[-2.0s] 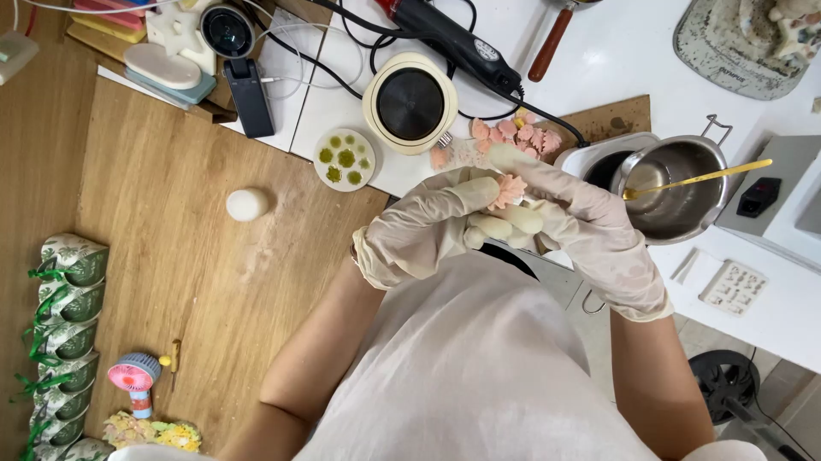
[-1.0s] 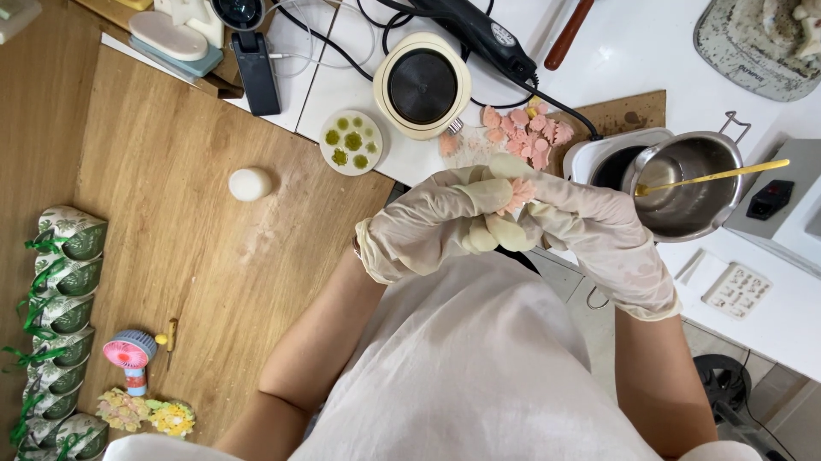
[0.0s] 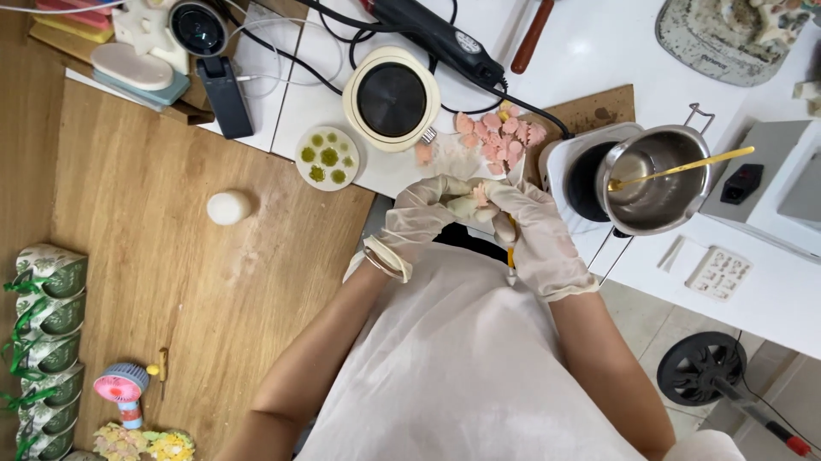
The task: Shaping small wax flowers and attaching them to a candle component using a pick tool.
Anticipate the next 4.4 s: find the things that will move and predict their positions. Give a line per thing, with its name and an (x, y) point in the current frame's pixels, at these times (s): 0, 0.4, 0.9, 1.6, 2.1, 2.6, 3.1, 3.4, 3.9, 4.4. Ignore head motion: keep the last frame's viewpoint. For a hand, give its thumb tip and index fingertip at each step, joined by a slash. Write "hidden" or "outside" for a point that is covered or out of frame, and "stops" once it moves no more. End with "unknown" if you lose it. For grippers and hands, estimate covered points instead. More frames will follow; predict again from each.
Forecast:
yellow-handled pick tool: (511, 247) (518, 167) (548, 210) (585, 202) (608, 189) (626, 197) (631, 220) (605, 214) (602, 213) (614, 212)
pink wax petal piece: (481, 196) hidden hidden (526, 169) hidden hidden hidden hidden hidden hidden
pink wax petal cluster: hidden hidden hidden hidden (588, 125) (605, 132) (609, 152) (559, 148) (553, 161) (570, 162)
left hand: (470, 205)/(477, 189) (480, 179)/(473, 164) (545, 129)/(546, 128) (541, 128)/(543, 119) (550, 136)/(563, 129) (541, 149)/(556, 144) (534, 126)/(560, 142) (547, 163)/(559, 145) (541, 177)/(545, 159) (567, 194)/(570, 166)
right hand: (496, 188)/(488, 197) (499, 169)/(504, 184) (530, 200)/(540, 178) (571, 196)/(569, 180) (623, 142)/(605, 137) (632, 128)/(617, 136) (645, 145)/(629, 157) (602, 154)/(581, 172) (617, 188)/(596, 157) (626, 187)/(602, 169)

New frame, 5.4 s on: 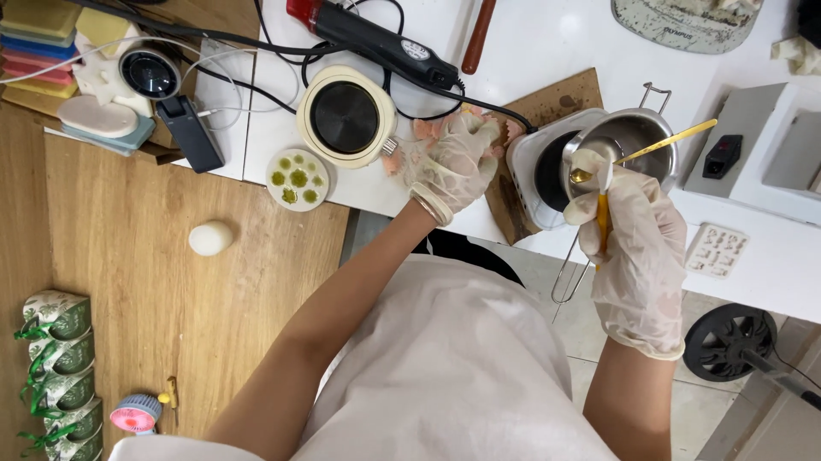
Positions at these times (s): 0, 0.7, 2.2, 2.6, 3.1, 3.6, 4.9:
yellow-handled pick tool: (603, 215) (617, 210) (469, 211) (471, 216) (447, 209) (425, 208) (444, 209)
pink wax petal cluster: hidden hidden (441, 177) (437, 189) (426, 175) (391, 164) (400, 195)
left hand: (490, 159)/(495, 128) (524, 121)/(510, 139) (422, 200)/(413, 190) (373, 227)/(411, 198) (419, 208)/(428, 192) (379, 189)/(389, 171) (391, 212)/(394, 198)
right hand: (625, 175)/(596, 179) (641, 172)/(604, 169) (479, 205)/(461, 178) (473, 209)/(456, 186) (449, 192)/(431, 167) (425, 184)/(406, 163) (440, 192)/(421, 180)

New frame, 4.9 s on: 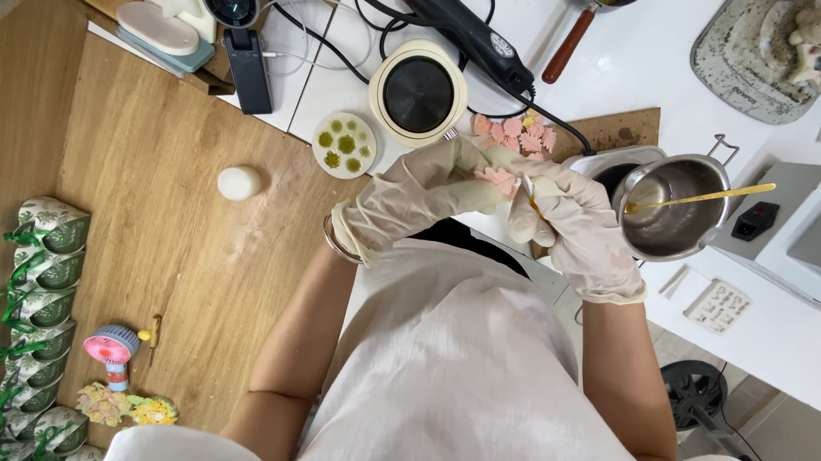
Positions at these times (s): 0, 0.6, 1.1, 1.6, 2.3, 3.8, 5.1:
yellow-handled pick tool: (534, 204) (552, 214) (549, 224) (546, 233) (583, 222) hidden (613, 194)
pink wax petal cluster: (498, 179) (512, 161) (517, 179) (534, 163) (524, 184) (509, 232) (562, 143)
left hand: (497, 194)/(495, 181) (518, 179)/(480, 68) (541, 207)/(529, 90) (522, 193)/(521, 147) (509, 194)/(521, 125) (510, 252)/(536, 209) (560, 150)/(559, 133)
right hand: (538, 186)/(514, 170) (557, 187)/(518, 168) (532, 186)/(530, 193) (572, 165)/(555, 179) (595, 179)/(557, 160) (550, 245)/(505, 190) (604, 191)/(587, 181)

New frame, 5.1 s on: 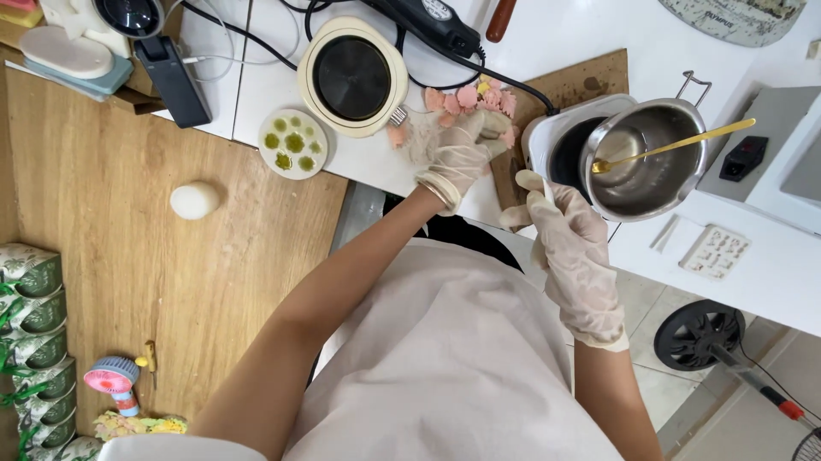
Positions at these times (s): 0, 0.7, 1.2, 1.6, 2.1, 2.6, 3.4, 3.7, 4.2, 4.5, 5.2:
yellow-handled pick tool: (549, 196) (581, 194) (598, 183) (556, 207) (509, 242) (513, 241) (556, 257) (562, 256) (559, 248) (585, 189) (475, 210)
pink wax petal cluster: (507, 136) (515, 118) (515, 118) hidden hidden hidden hidden hidden hidden hidden hidden
pink wax petal piece: hidden hidden hidden (502, 164) (494, 146) (492, 170) (504, 143) (497, 139) stops
left hand: (506, 142)/(503, 125) (490, 95)/(501, 78) (514, 121)/(511, 117) (497, 188)/(496, 152) (458, 202)/(455, 138) (451, 177)/(467, 150) (499, 150)/(497, 145) (477, 154)/(479, 125) (482, 114)/(454, 92) (492, 136)/(484, 109) (432, 211)/(432, 195)
right hand: (536, 196)/(523, 183) (574, 191)/(554, 184) (587, 180)/(565, 169) (532, 168)/(533, 190) (502, 179)/(491, 188) (509, 184)/(491, 191) (565, 212)/(541, 217) (566, 210)/(546, 214) (556, 201)/(537, 207) (569, 180)/(549, 180) (444, 206)/(444, 212)

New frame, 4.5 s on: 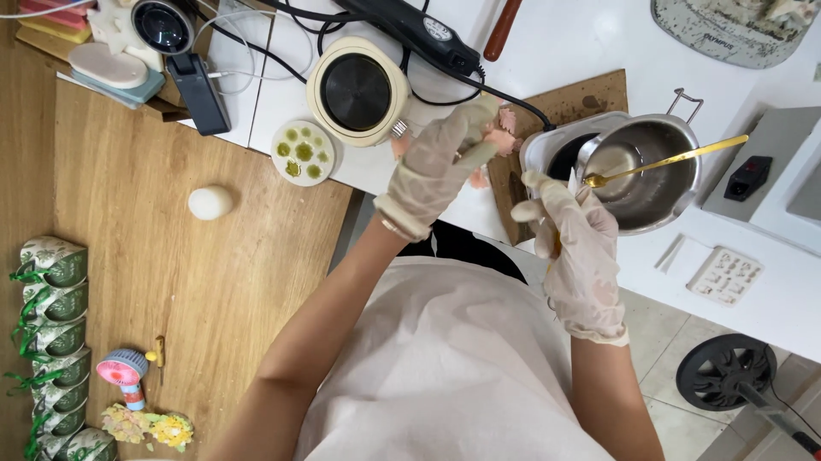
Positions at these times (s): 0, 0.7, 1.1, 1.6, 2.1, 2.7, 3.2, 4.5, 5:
yellow-handled pick tool: (570, 195) (464, 212) (459, 209) (459, 212) (446, 217) (442, 236) (424, 215) (408, 236) (417, 240)
peach wax petal piece: hidden (387, 211) (383, 152) (372, 169) stops
ruffled peach wax flower piece: (400, 146) (400, 146) (400, 146) (400, 146) (400, 146) (421, 178) (444, 171) (463, 194) (469, 202)
left hand: (485, 140)/(476, 114) (425, 212)/(426, 197) (409, 158)/(406, 156) (383, 184)/(372, 173) (380, 172)/(367, 140) (391, 185)/(382, 186) (382, 199)/(398, 197) (365, 212)/(414, 195) (360, 218)/(419, 201)
right hand: (553, 185)/(535, 185) (433, 207)/(434, 213) (441, 208)/(438, 196) (437, 210)/(435, 200) (428, 218)/(425, 213) (417, 186)/(410, 193) (410, 172)/(402, 174) (413, 236)/(396, 176) (425, 239)/(404, 188)

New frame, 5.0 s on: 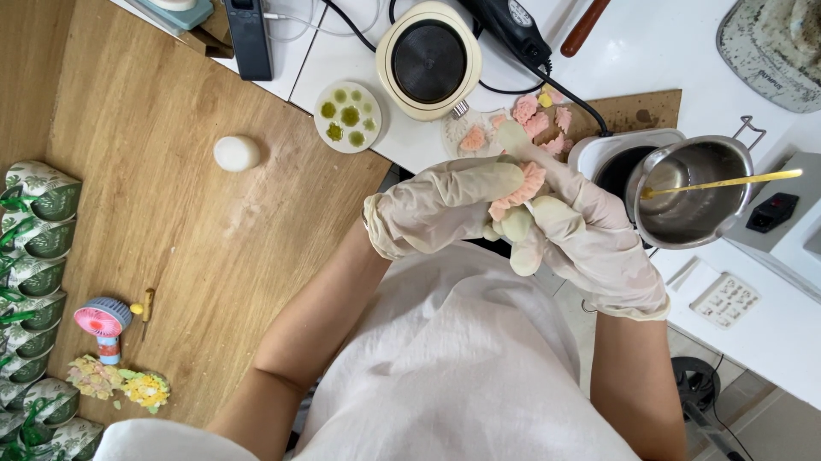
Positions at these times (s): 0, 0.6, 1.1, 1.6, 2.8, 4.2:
yellow-handled pick tool: (530, 209) hidden hidden hidden hidden (538, 194)
ruffled peach wax flower piece: (520, 191) (537, 198) (535, 196) (528, 188) (536, 185) (514, 180)
left hand: (489, 176)/(534, 171) (519, 184)/(548, 189) (524, 189)/(525, 200) (512, 192)/(520, 192) (526, 180)/(537, 192) (508, 180)/(509, 200)
right hand: (548, 208)/(520, 156) (560, 216)/(521, 160) (562, 216)/(524, 165) (550, 209)/(521, 162) (557, 195)/(531, 170) (551, 193)/(543, 153)

